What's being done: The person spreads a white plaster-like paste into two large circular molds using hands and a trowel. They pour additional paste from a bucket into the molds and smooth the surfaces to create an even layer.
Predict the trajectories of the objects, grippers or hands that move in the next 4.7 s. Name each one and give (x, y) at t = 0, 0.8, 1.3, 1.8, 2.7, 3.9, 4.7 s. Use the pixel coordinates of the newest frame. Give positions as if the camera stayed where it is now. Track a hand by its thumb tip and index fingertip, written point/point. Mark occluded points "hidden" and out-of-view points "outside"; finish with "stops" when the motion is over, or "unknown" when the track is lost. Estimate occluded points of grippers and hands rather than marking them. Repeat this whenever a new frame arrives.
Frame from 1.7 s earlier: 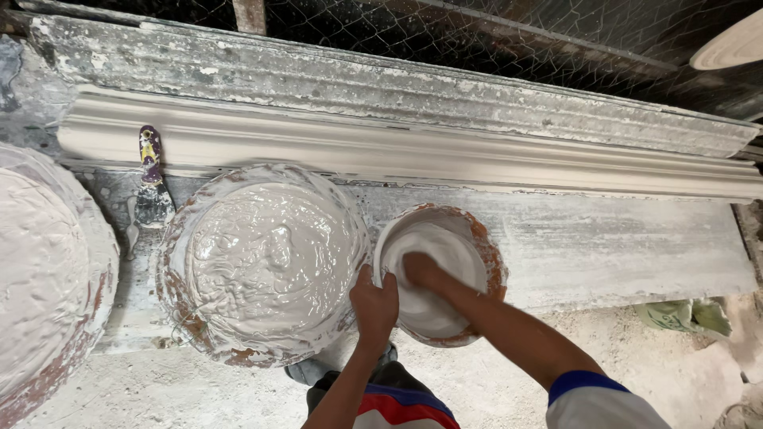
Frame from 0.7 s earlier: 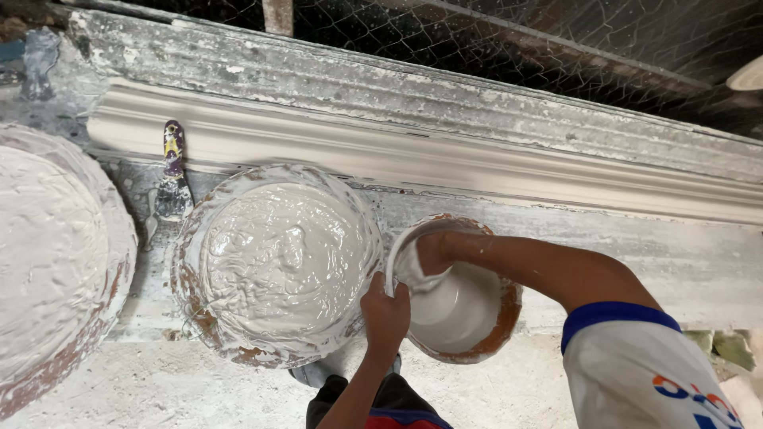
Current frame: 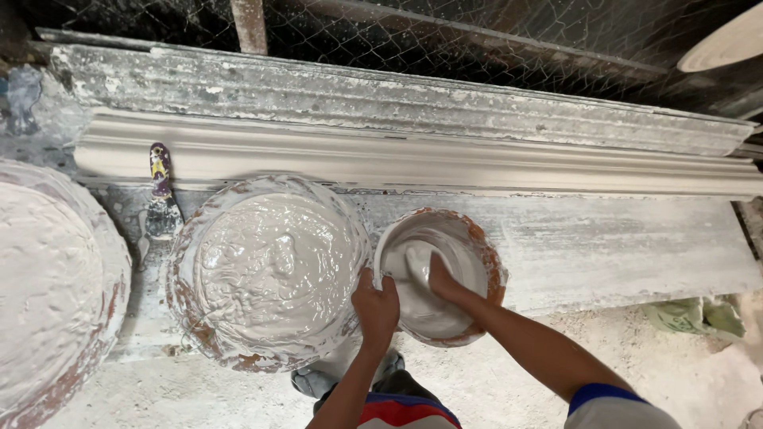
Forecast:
orange plaster-coated bucket: (440, 276) (430, 269) (402, 270) outside outside outside outside
left hand: (386, 276)/(379, 273) (384, 265)/(369, 261) (320, 283)/(296, 267) outside outside outside outside
right hand: (405, 277)/(408, 270) (470, 249)/(481, 255) (468, 237)/(466, 240) (72, 338)/(77, 336) outside outside outside

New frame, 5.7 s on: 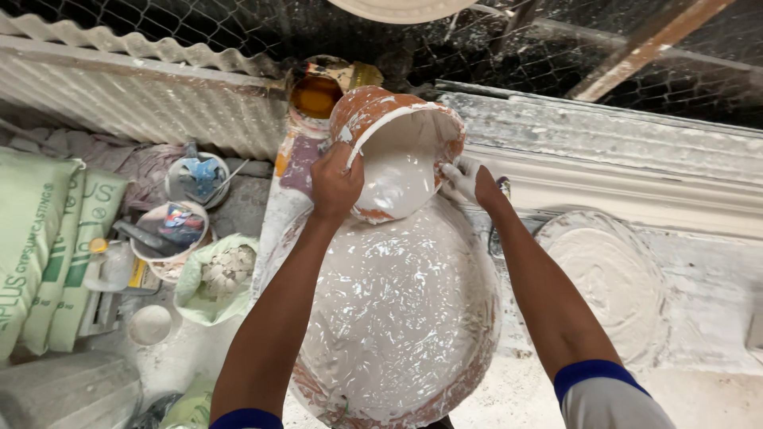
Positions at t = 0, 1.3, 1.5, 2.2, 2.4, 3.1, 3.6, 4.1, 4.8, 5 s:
orange plaster-coated bucket: (395, 153) (450, 274) (436, 298) (338, 336) (323, 328) (320, 233) (382, 210) (386, 260) (444, 278) (516, 280)
left hand: (356, 152)/(353, 157) (426, 303)/(422, 310) (411, 335)/(407, 341) (308, 391)/(302, 406) (289, 387)/(285, 397) (280, 266)/(274, 274) (348, 234)/(344, 238) (345, 272)/(347, 263) (383, 320)/(379, 330) (452, 294)/(445, 309)
right hand: (445, 167)/(445, 175) (486, 266)/(488, 271) (468, 285)/(472, 291) (386, 311)/(399, 312) (372, 305)/(385, 302) (373, 226)/(379, 230) (424, 226)/(423, 222) (425, 268)/(432, 277) (606, 344)/(590, 334) (648, 409)/(641, 400)

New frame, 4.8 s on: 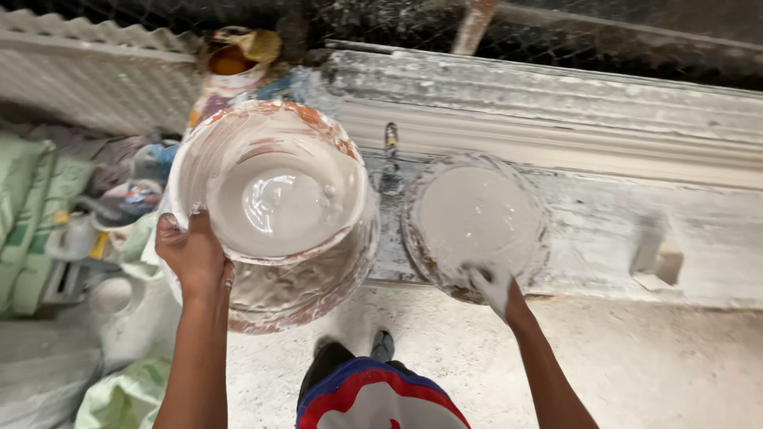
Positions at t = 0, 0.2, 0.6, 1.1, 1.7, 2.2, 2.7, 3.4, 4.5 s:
orange plaster-coated bucket: (269, 182) (332, 183) (431, 192) (479, 207) (458, 206) (455, 201) (446, 177) (514, 123) (553, 212)
left hand: (202, 209)/(196, 215) (264, 188)/(253, 198) (377, 173)/(373, 187) (438, 200)/(435, 217) (447, 222)/(448, 231) (448, 220)/(447, 226) (448, 199)/(450, 204) (517, 142)/(520, 141) (555, 234)/(554, 236)
right hand: (474, 273)/(466, 267) (527, 341)/(526, 336) (593, 353)/(591, 348) (529, 212)/(521, 217) (491, 219)/(495, 228) (488, 212)/(487, 219) (477, 199)/(472, 197) (535, 154)/(530, 154) (568, 252)/(563, 250)

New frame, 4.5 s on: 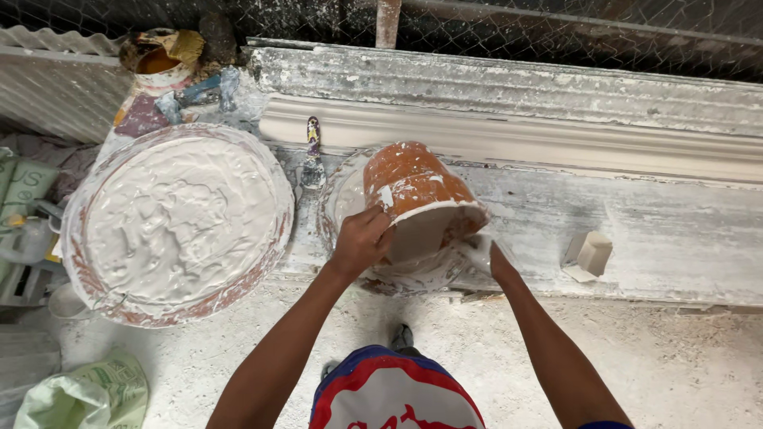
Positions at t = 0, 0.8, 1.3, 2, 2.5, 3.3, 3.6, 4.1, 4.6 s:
orange plaster-coated bucket: (421, 205) (344, 181) (387, 210) (372, 209) (260, 211) (101, 166) (90, 178) outside outside
left hand: (388, 225)/(382, 227) (313, 208)/(304, 215) (349, 234)/(341, 238) (328, 214)/(324, 214) (233, 227)/(230, 222) (116, 194)/(113, 193) (54, 196)/(56, 195) outside outside
right hand: (457, 246)/(458, 245) (383, 217)/(382, 215) (415, 253)/(417, 242) (453, 159)/(447, 157) (283, 247)/(279, 233) (187, 223)/(192, 211) (176, 193)/(184, 186) (175, 241)/(184, 238) (155, 162)/(168, 167)

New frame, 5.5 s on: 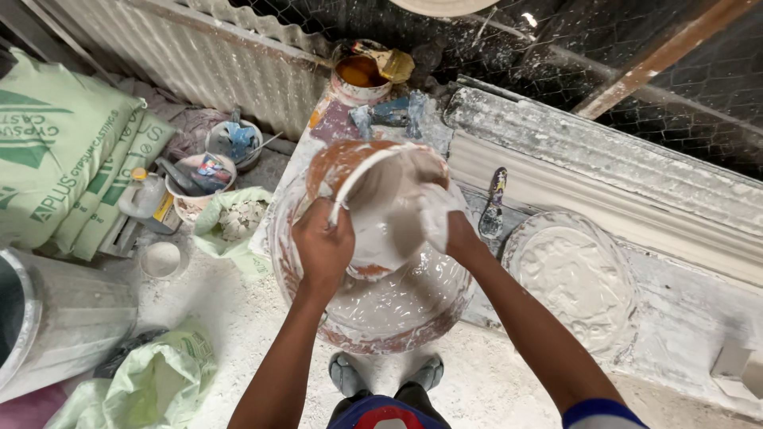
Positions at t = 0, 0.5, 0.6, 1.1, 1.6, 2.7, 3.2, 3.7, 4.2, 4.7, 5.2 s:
orange plaster-coated bucket: (378, 207) (413, 204) (412, 207) (299, 205) (381, 236) (374, 229) (402, 228) (402, 205) (352, 220) (250, 228) (322, 225)
left hand: (339, 203)/(337, 213) (377, 191)/(379, 181) (374, 192)/(376, 180) (253, 219)/(253, 231) (326, 247)/(326, 256) (313, 234)/(311, 241) (351, 242)/(348, 244) (382, 263)/(381, 273) (299, 248)/(302, 256) (190, 263)/(190, 280) (273, 243)/(271, 253)
right hand: (426, 201)/(420, 199) (376, 219)/(367, 221) (374, 214)/(363, 216) (402, 230)/(396, 231) (322, 219)/(322, 210) (322, 224)/(330, 216) (329, 242)/(336, 234) (344, 234)/(350, 235) (379, 226)/(383, 232) (405, 177)/(396, 189) (384, 228)/(383, 211)

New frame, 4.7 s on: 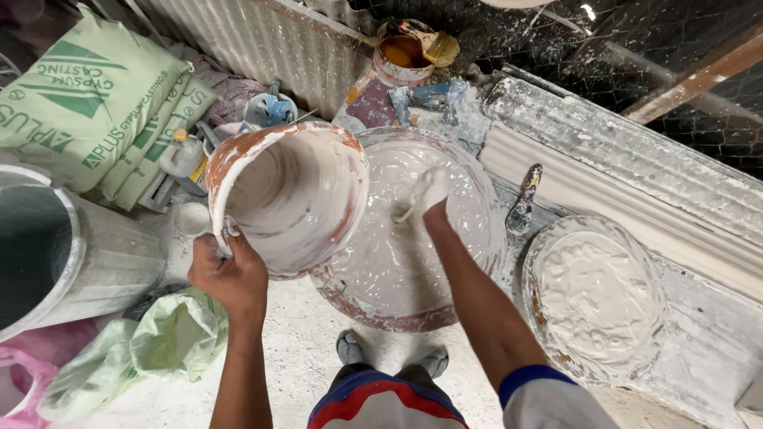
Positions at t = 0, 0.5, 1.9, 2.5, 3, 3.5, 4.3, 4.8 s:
orange plaster-coated bucket: (287, 199) (358, 205) (424, 236) (429, 224) (333, 195) (429, 200) outside outside
left hand: (230, 227)/(228, 242) (307, 216)/(305, 225) (385, 238)/(389, 229) (377, 248)/(372, 260) (282, 225)/(281, 237) (351, 215)/(337, 237) (749, 348)/(720, 334) (745, 384)/(691, 359)
right hand: (438, 167)/(428, 177) (414, 215)/(415, 197) (389, 200)/(395, 201) (369, 251)/(368, 253) (444, 196)/(436, 195) (526, 283)/(515, 276) outside outside

